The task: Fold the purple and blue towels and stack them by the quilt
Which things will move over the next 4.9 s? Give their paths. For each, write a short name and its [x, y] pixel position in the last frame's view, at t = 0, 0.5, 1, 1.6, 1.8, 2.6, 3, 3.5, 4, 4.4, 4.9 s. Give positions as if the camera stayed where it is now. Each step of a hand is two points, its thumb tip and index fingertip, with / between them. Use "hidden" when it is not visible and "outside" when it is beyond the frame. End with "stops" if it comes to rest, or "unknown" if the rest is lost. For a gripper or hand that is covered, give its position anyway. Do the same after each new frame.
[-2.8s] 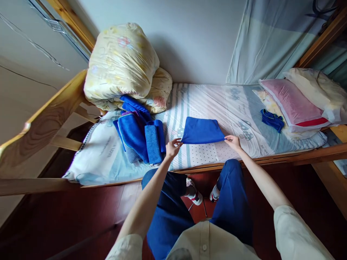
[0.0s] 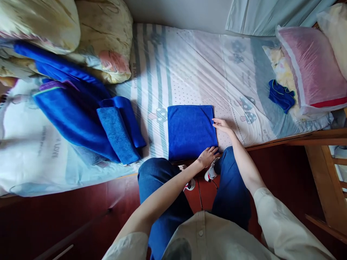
left hand: [213, 159]/[219, 155] [219, 152]/[220, 152] [218, 150]/[220, 152] [174, 107]/[177, 104] [172, 107]/[174, 107] [173, 108]/[170, 107] [175, 104]/[171, 101] [186, 112]/[180, 104] [182, 141]/[175, 131] [174, 155]/[171, 147] [177, 153]/[174, 150]
right hand: [212, 124]/[210, 120] [209, 109]/[207, 107] [210, 107]/[207, 107] [209, 107]/[208, 105] [208, 106]/[209, 105] [206, 106]/[208, 106] [204, 104]/[204, 99] [203, 109]/[205, 102] [213, 133]/[214, 125] [219, 147]/[218, 144] [218, 148]/[219, 146]

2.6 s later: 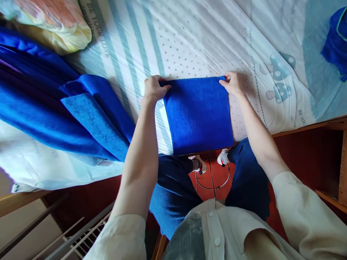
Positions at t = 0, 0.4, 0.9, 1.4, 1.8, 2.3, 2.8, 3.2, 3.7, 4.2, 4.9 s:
left hand: [170, 84]/[166, 82] [171, 78]/[165, 72] [189, 91]/[180, 77] [188, 130]/[178, 118] [181, 146]/[177, 136] [184, 144]/[181, 140] [179, 138]/[178, 137] [185, 148]/[181, 143] [178, 141]/[176, 139] [176, 134]/[175, 134] [179, 141]/[177, 141]
right hand: [217, 76]/[220, 76] [214, 75]/[214, 66] [213, 83]/[215, 70] [227, 118]/[229, 106] [235, 136]/[233, 132] [233, 137]/[235, 134] [232, 133]/[233, 130] [231, 137]/[229, 132] [232, 134]/[231, 129] [230, 126]/[230, 125] [232, 130]/[233, 133]

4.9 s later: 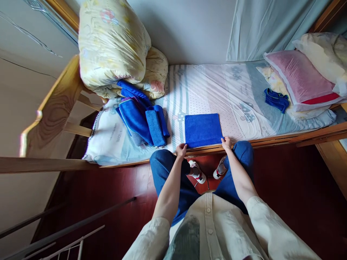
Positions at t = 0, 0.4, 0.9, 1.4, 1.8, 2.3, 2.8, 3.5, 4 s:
left hand: [186, 143]/[185, 144] [185, 142]/[186, 143] [185, 142]/[186, 143] [185, 140]/[185, 141] [184, 141]/[185, 142] [185, 141]/[185, 143] [187, 141]/[189, 139] stops

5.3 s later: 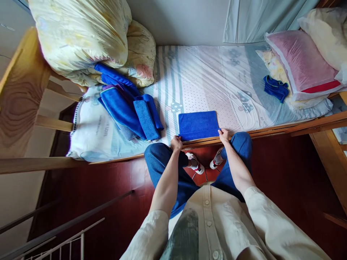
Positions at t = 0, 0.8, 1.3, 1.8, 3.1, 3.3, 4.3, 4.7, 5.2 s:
left hand: [179, 137]/[180, 138] [186, 136]/[188, 133] [184, 143]/[187, 132] [182, 135]/[183, 130] [178, 136]/[179, 135] [178, 136]/[178, 135] [183, 140]/[186, 131] [179, 135]/[179, 130] [177, 132]/[178, 134]
right hand: [218, 129]/[219, 133] [216, 129]/[214, 128] [217, 136]/[210, 130] [215, 130]/[214, 126] [215, 129]/[217, 131] [215, 129]/[217, 131] [214, 134]/[210, 127] [214, 128]/[214, 125] [216, 126]/[216, 130]

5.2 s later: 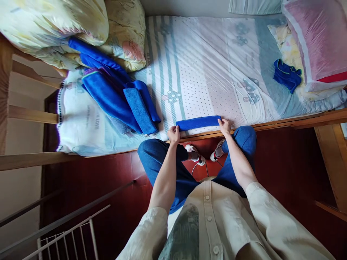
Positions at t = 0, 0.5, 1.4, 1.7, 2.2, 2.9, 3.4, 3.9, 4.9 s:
blue square towel: [198, 123] [199, 125] [200, 125] [199, 124] [197, 124] [189, 121] [138, 103] [62, 110] [85, 118]
left hand: [176, 125]/[178, 127] [178, 128]/[178, 129] [177, 127]/[178, 130] [178, 128]/[178, 130] [181, 123]/[181, 124] [174, 116]/[173, 113] [157, 124]/[151, 116] [113, 126]/[107, 125] [118, 128]/[112, 127]
right hand: [218, 119]/[219, 122] [218, 122]/[219, 123] [218, 120]/[220, 124] [221, 119]/[221, 122] [206, 123]/[208, 115] [181, 125]/[180, 117] [115, 110]/[128, 104] [9, 120]/[27, 103] [57, 123]/[63, 112]

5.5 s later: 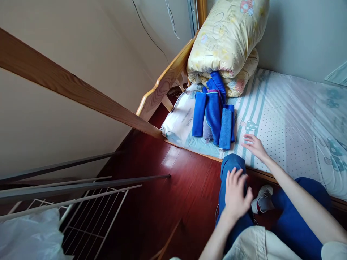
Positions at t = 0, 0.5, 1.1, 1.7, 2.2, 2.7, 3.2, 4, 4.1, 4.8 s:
left hand: [241, 190]/[244, 173] [258, 224]/[259, 220] [285, 191]/[284, 187] [277, 178]/[275, 176] [277, 179]/[275, 176] [289, 185]/[287, 184] [279, 192]/[278, 203] [269, 220]/[261, 217] [264, 223]/[261, 221] outside
right hand: [239, 143]/[243, 135] [327, 185]/[325, 185] outside outside outside outside/[346, 226] outside outside outside outside

